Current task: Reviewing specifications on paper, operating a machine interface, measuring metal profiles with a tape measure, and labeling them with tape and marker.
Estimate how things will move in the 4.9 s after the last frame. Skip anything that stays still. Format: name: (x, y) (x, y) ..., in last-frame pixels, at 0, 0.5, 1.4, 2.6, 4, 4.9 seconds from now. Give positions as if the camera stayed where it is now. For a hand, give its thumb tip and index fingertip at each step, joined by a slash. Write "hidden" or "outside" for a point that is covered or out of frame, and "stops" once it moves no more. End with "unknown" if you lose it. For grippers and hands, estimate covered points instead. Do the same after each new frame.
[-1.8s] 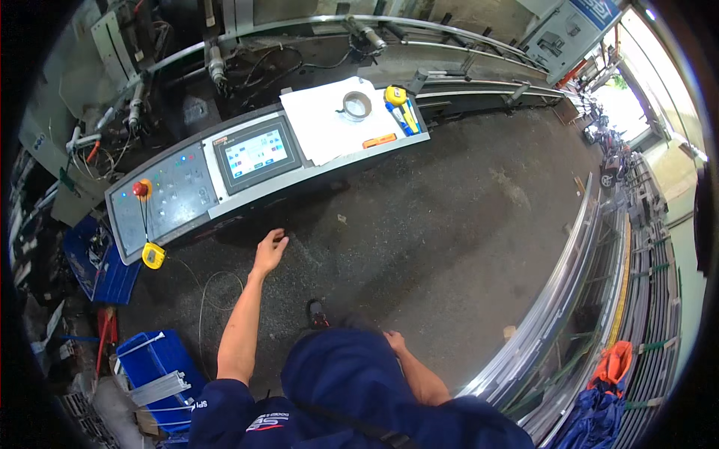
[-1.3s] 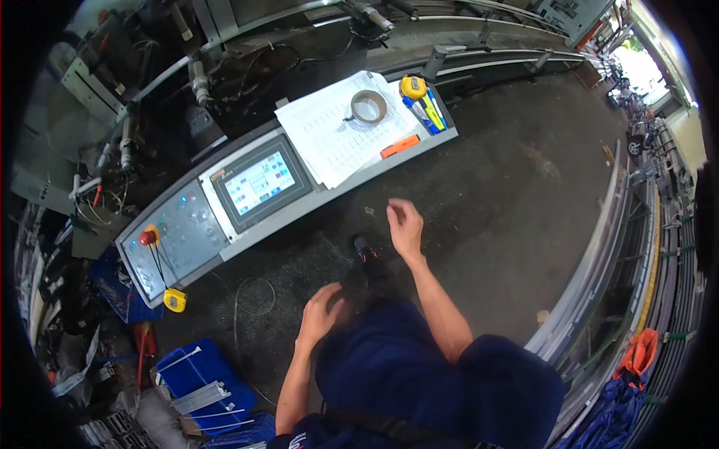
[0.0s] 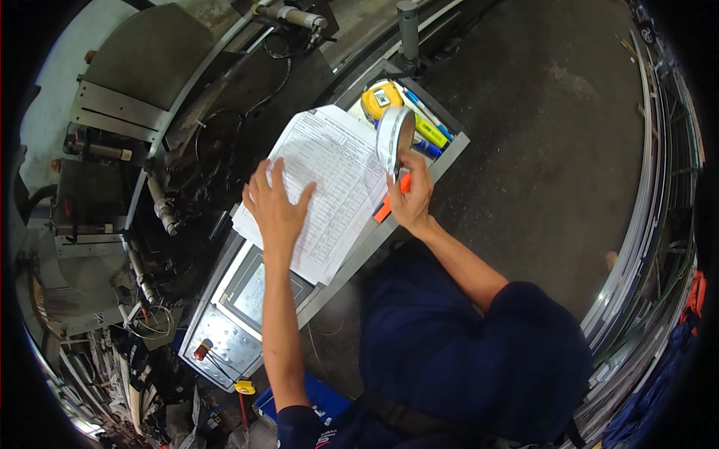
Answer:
stapled stack of printed sheets: (317, 191) (318, 193) (199, 198) (259, 218) (211, 311) (147, 309)
roll of tape: (395, 139) (374, 151) (358, 153) stops
left hand: (310, 186)/(279, 162) (291, 144)/(282, 140) (128, 252)/(131, 233) (186, 227)/(194, 222) (214, 278)/(228, 247) (176, 368)/(168, 377)
right hand: (392, 172)/(398, 153) (378, 180)/(383, 165) (329, 189)/(346, 118) (301, 194)/(299, 176) (285, 355)/(258, 366) (301, 375)/(243, 297)

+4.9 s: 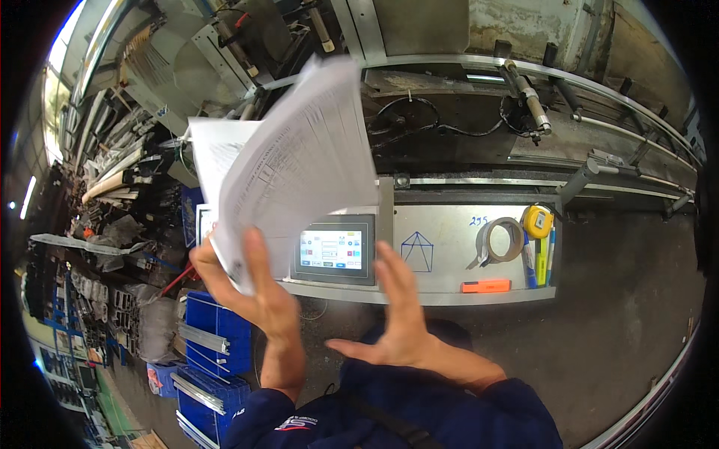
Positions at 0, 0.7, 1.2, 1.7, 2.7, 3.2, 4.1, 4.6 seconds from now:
stapled stack of printed sheets: (286, 168) (404, 212) (397, 243) (403, 251) (417, 232) (414, 250) (402, 251) (397, 259)
left hand: (252, 233)/(228, 229) (434, 334)/(429, 310) (342, 245)/(344, 228) (223, 281)/(278, 236) (337, 235)/(347, 228) (341, 243)/(349, 233) (331, 236)/(339, 220) (330, 249)/(340, 235)
right hand: (338, 337)/(392, 252) (433, 249)/(440, 230) (466, 237)/(448, 215) (486, 260)/(489, 217) (496, 245)/(501, 251) (414, 108)/(375, 77) (370, 197)/(353, 177) (370, 175)/(352, 167)

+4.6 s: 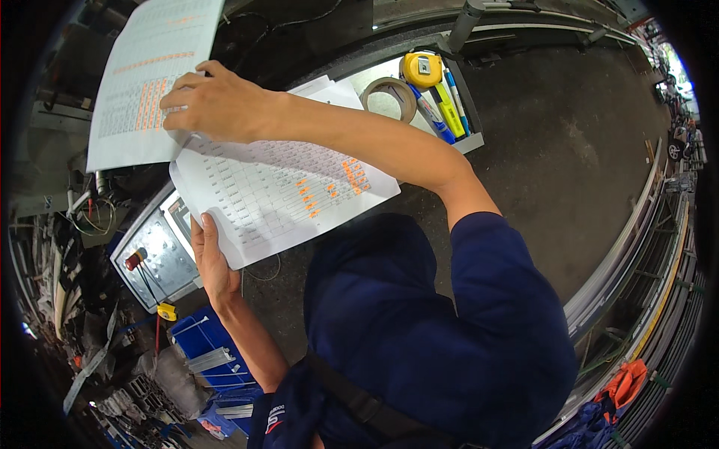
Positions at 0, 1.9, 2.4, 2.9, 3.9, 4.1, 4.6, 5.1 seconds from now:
stapled stack of printed sheets: (275, 185) (141, 257) (229, 290) (147, 218) (214, 210) (216, 239) (266, 292) (270, 287)
left hand: (205, 218)/(210, 195) (204, 326)/(111, 372) (231, 293)/(193, 248) (124, 292)/(130, 236) (167, 280)/(157, 249) (148, 303)/(136, 247) (183, 323)/(179, 292) (192, 333)/(194, 293)
right hand: (196, 120)/(174, 124) (255, 243)/(224, 231) (210, 276)/(178, 225) (226, 201)/(200, 153) (349, 154)/(323, 111) (313, 172)/(300, 133) (335, 205)/(326, 184) (337, 233)/(326, 223)

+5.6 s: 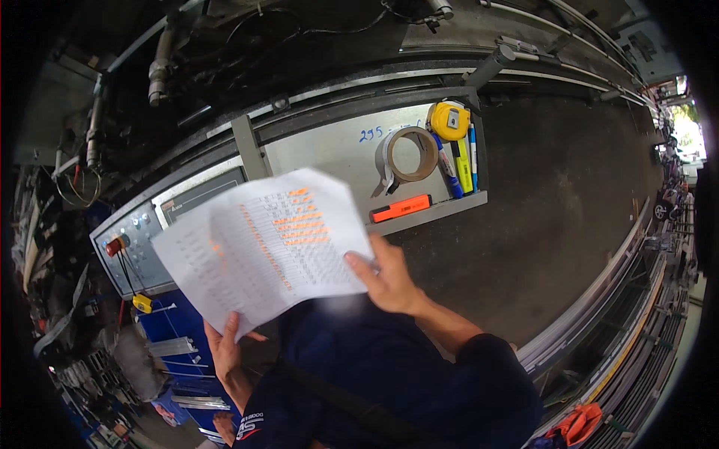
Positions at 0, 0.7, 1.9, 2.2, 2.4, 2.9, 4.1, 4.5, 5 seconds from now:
stapled stack of printed sheets: (264, 249) (306, 167) (345, 153) (345, 150) (342, 156) (312, 164) (309, 172) stops
roll of tape: (409, 155) (431, 131) (417, 157) stops
flat grey metal bar: (252, 152) hidden (263, 177) (261, 170) (263, 175) (200, 217) (282, 182) stops
left hand: (236, 312)/(222, 292) (263, 219)/(254, 200) (290, 210)/(265, 186) (283, 195)/(253, 175) (277, 185)/(248, 171) (209, 218)/(184, 200) (314, 397)/(321, 396) (170, 354)/(164, 347) (140, 291)/(125, 272)
right hand: (353, 255)/(351, 237) (440, 172)/(434, 156) (331, 210)/(332, 198) (334, 207)/(336, 196) (330, 211)/(334, 203) (311, 225)/(322, 209) (336, 214)/(344, 220) (251, 269)/(252, 263) (191, 283)/(175, 261)

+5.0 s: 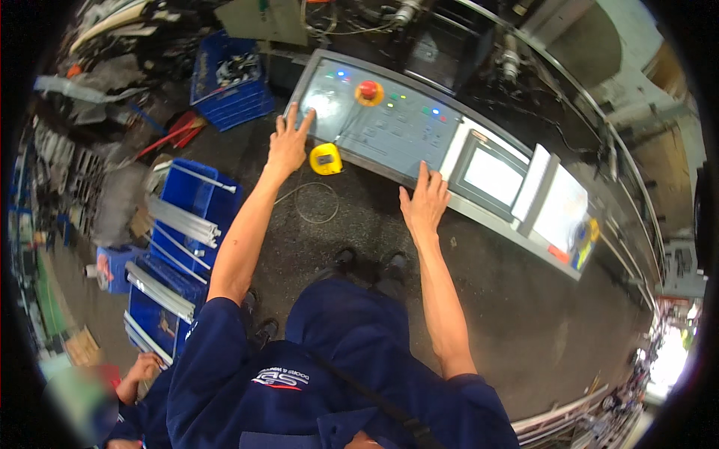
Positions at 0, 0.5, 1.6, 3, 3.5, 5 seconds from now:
left hand: (295, 142)/(310, 112) (296, 149)/(304, 107) (302, 148)/(306, 107) (299, 144)/(304, 99) (298, 144)/(304, 99) (299, 140)/(299, 95)
right hand: (402, 189)/(424, 163) (400, 186)/(423, 161) (402, 186)/(426, 157) (410, 180)/(425, 151) (411, 182)/(425, 152) (405, 173)/(423, 148)

